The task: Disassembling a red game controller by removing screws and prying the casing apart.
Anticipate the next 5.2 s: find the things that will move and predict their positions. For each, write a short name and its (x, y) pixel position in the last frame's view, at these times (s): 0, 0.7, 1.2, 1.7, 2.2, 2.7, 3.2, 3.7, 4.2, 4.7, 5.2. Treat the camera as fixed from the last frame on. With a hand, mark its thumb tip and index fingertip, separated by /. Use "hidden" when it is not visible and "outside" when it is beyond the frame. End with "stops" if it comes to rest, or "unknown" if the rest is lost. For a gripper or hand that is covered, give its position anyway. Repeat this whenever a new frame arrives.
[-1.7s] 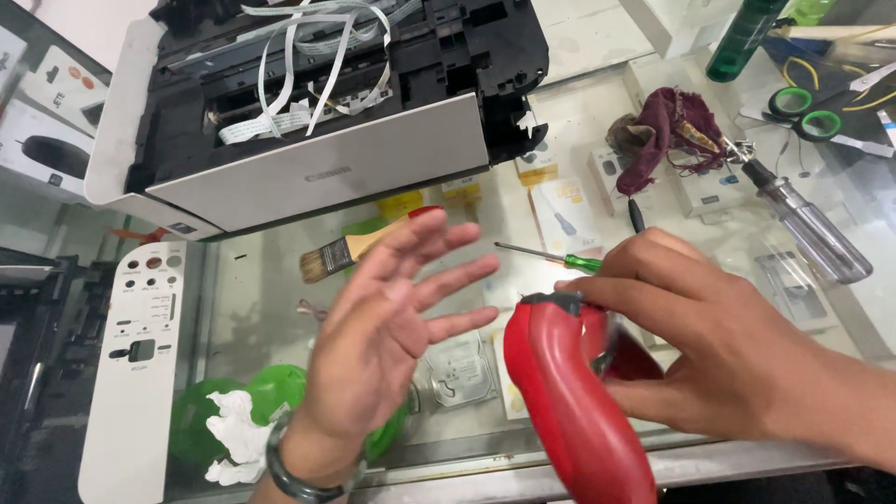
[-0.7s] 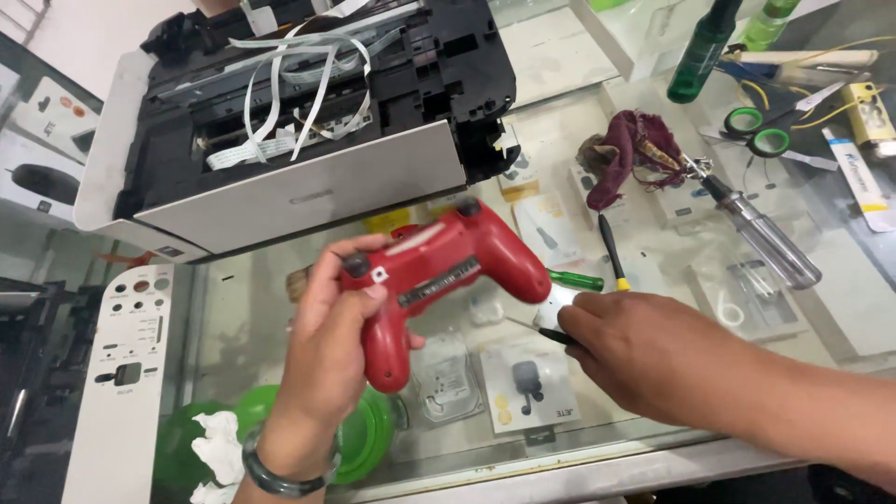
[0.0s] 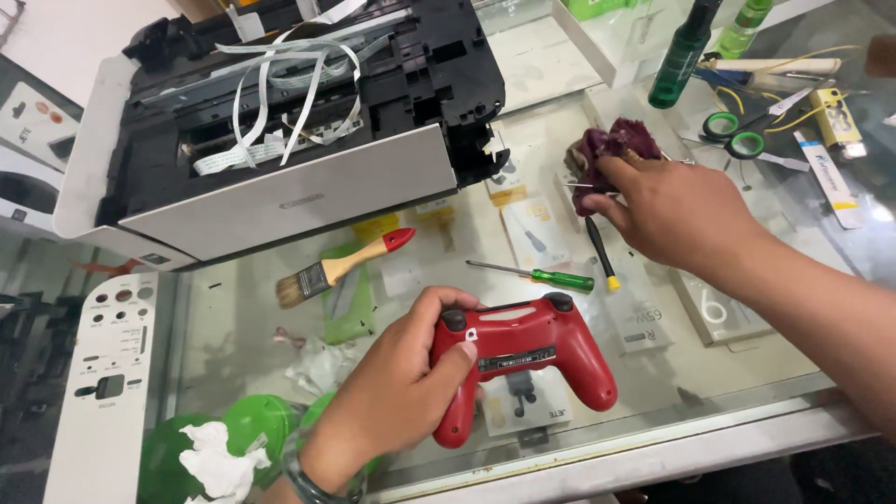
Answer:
red game controller: (519, 350) (534, 363) (530, 367) (539, 368) (555, 364) (561, 367) (547, 364) (523, 364) (529, 363) (526, 359) (514, 343)
black precision screwdriver with pink cap: (605, 189) (616, 244) (587, 309) (558, 329) (556, 337) (553, 353) (556, 355) (593, 343) (601, 335) (652, 175) (632, 229)
maroon patterned cloth: (610, 151) (581, 227) (523, 283) (517, 304) (529, 305) (528, 305) (516, 309) (495, 293) (498, 303) (593, 193) (572, 223)
left hand: (464, 344)/(475, 315) (511, 340)/(499, 294) (472, 317)/(477, 302) (466, 349)/(492, 326) (487, 348)/(497, 330) (504, 359)/(500, 355) (487, 363)/(493, 353) (456, 318)/(455, 302) (477, 340)/(442, 337) (515, 392)/(435, 312) (483, 352)/(461, 331)
right hand: (587, 202)/(614, 181) (592, 258)/(573, 246) (591, 328)/(576, 294) (561, 343)/(538, 305) (574, 352)/(561, 323) (564, 367)/(563, 363) (570, 373)/(550, 348) (617, 350)/(584, 337) (611, 352)/(593, 324) (658, 182)/(648, 186) (646, 243)/(627, 216)

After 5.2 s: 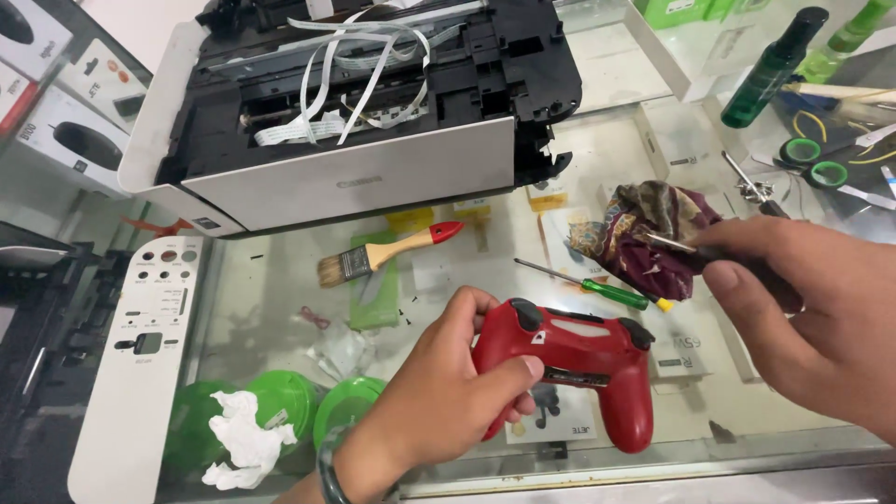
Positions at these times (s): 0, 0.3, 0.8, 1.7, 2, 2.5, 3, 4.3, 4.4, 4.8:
red game controller: (567, 357) (559, 295) (533, 250) (518, 244) (512, 242) (526, 251) (523, 268) (535, 265) (539, 266) (535, 272)
black precision screwdriver with pink cap: (707, 253) (709, 262) (611, 421) (610, 400) (614, 401) (614, 400) (598, 407) (613, 410) (615, 411) (603, 415)
left hand: (534, 361)/(510, 337) (500, 321)/(502, 266) (489, 319)/(462, 257) (491, 322)/(448, 255) (497, 327)/(447, 265) (527, 345)/(462, 280) (532, 351)/(474, 297) (510, 321)/(474, 265) (513, 322)/(477, 266) (516, 327)/(478, 274)
right hand: (723, 270)/(701, 239) (739, 276)/(700, 251) (617, 431)/(620, 406) (624, 402)/(628, 384) (631, 409)/(632, 386) (637, 402)/(643, 422) (608, 415)/(659, 442) (622, 414)/(643, 401) (618, 413)/(644, 406) (601, 410)/(657, 446)

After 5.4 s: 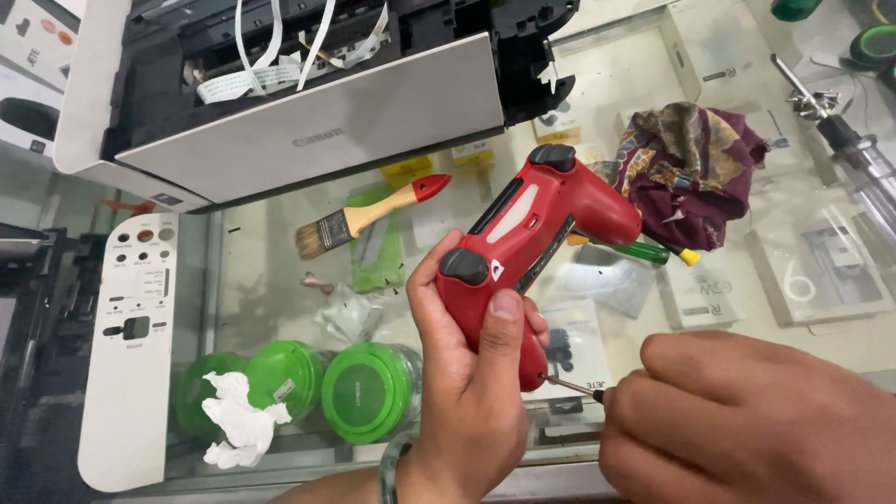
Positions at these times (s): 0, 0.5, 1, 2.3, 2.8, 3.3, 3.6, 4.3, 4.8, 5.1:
red game controller: (529, 241) (538, 243) (540, 240) (541, 248) (537, 250) (536, 247) (542, 250) (538, 246) (548, 245) (548, 243)
black precision screwdriver with pink cap: (598, 395) (640, 375) (640, 380) (630, 389) (618, 389) (617, 390) (620, 393) (616, 394) (624, 392) (635, 388)
left hand: (499, 298)/(466, 239) (499, 301)/(472, 236) (496, 292)/(477, 228) (521, 307)/(483, 246) (516, 308)/(475, 252) (512, 306)/(474, 247) (520, 308)/(480, 248) (517, 308)/(480, 249) (529, 304)/(485, 242) (559, 324)/(490, 238)
right hand: (612, 430)/(676, 461) (641, 382)/(706, 384) (650, 392)/(647, 352) (627, 393)/(721, 423) (608, 392)/(709, 429) (643, 423)/(686, 441) (603, 415)/(653, 392) (615, 395)/(705, 445) (604, 437)/(651, 382) (629, 380)/(694, 403)

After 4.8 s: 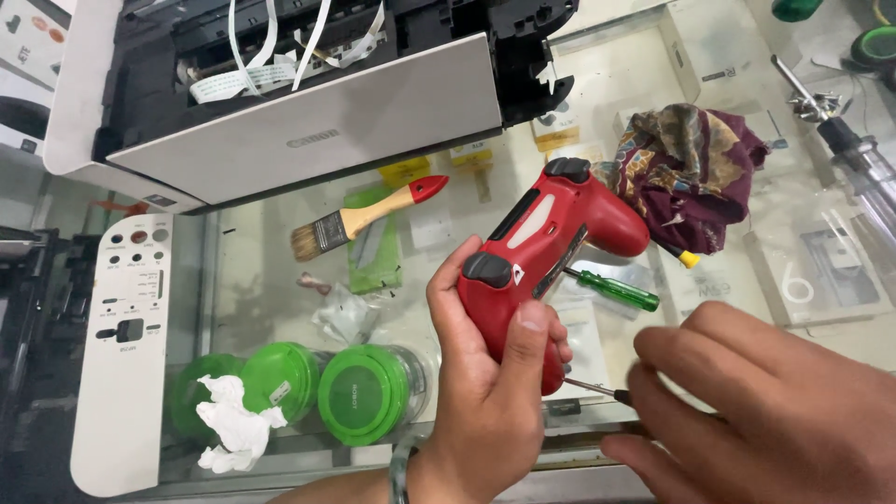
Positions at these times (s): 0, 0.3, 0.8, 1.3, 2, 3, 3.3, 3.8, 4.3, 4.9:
black precision screwdriver with pink cap: (623, 396) (634, 394) (626, 394) (634, 407) (634, 404) (633, 399) (631, 393) (630, 394) (630, 394) (653, 385)
left hand: (527, 308)/(483, 244) (557, 329)/(488, 240) (559, 330)/(489, 240) (555, 330)/(485, 243) (556, 326)/(483, 243) (551, 318)/(480, 236) (553, 321)/(484, 236) (549, 319)/(479, 234) (551, 319)/(483, 236) (534, 298)/(472, 234)
right hand: (602, 443)/(651, 387) (628, 385)/(694, 409) (671, 412)/(656, 420) (636, 406)/(625, 355) (637, 415)/(634, 352) (682, 396)/(619, 335) (630, 424)/(675, 416) (655, 415)/(694, 444) (625, 395)/(643, 382) (662, 392)/(665, 380)

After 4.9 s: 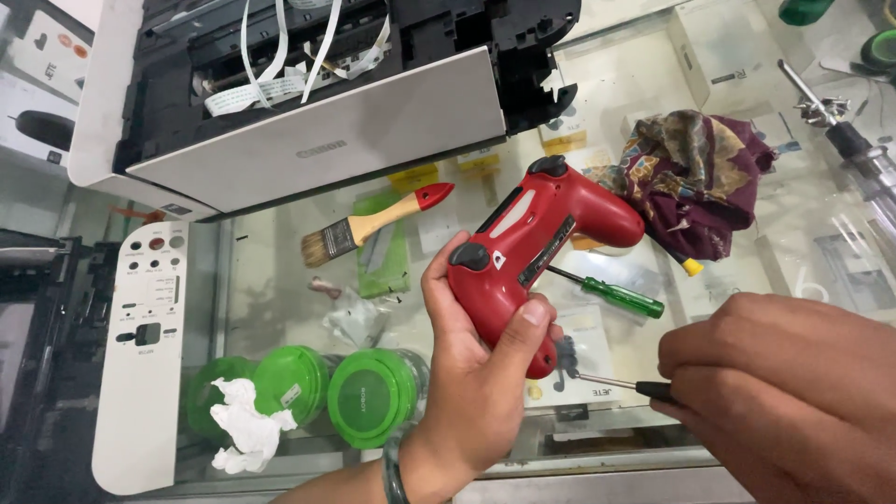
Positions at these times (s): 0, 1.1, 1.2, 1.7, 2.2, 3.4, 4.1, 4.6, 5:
red game controller: (532, 245) (542, 247) (547, 247) (544, 246) (566, 243) (570, 314) (570, 314) (570, 314) (590, 275)
black precision screwdriver with pink cap: (650, 389) (589, 378) (591, 380) (590, 372) (619, 299) (581, 315) (658, 228) (753, 97) (692, 139)
left hand: (534, 303)/(474, 240) (529, 312)/(495, 250) (533, 315)/(498, 253) (533, 312)/(493, 248) (537, 294)/(510, 245) (560, 341)/(537, 340) (374, 276)/(378, 278) (386, 265)/(397, 270) (437, 249)/(443, 233)
right hand: (657, 396)/(662, 384) (590, 384)/(592, 357) (588, 388)/(590, 360) (592, 370)/(583, 358) (603, 301)/(606, 292) (566, 298)/(591, 313) (640, 226)/(638, 212) (688, 140)/(776, 158) (652, 250)/(723, 184)

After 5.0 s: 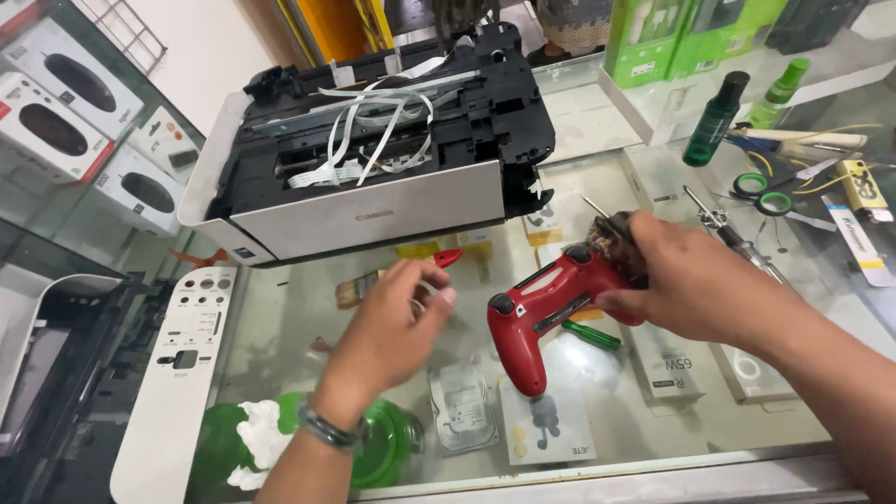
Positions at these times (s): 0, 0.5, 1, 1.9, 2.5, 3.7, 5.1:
red game controller: (557, 298) (548, 298) (511, 264) (529, 325) (551, 337) (541, 353) (486, 299)
black precision screwdriver with pink cap: (616, 225) (590, 246) (640, 207) (621, 233) (600, 260) (600, 260) hidden
red controller back shell: hidden hidden hidden hidden hidden (587, 329) (707, 199)
left hand: (452, 292)/(454, 285) (509, 324)/(508, 301) (468, 309)/(459, 263) (503, 330)/(509, 294) (535, 367)/(528, 275) (537, 368)/(514, 277) (463, 341)/(412, 236)
right hand: (604, 306)/(648, 263) (581, 313)/(620, 275) (641, 228)/(668, 240) (548, 346)/(535, 260) (543, 373)/(558, 315) (569, 364)/(566, 305) (691, 246)/(638, 162)

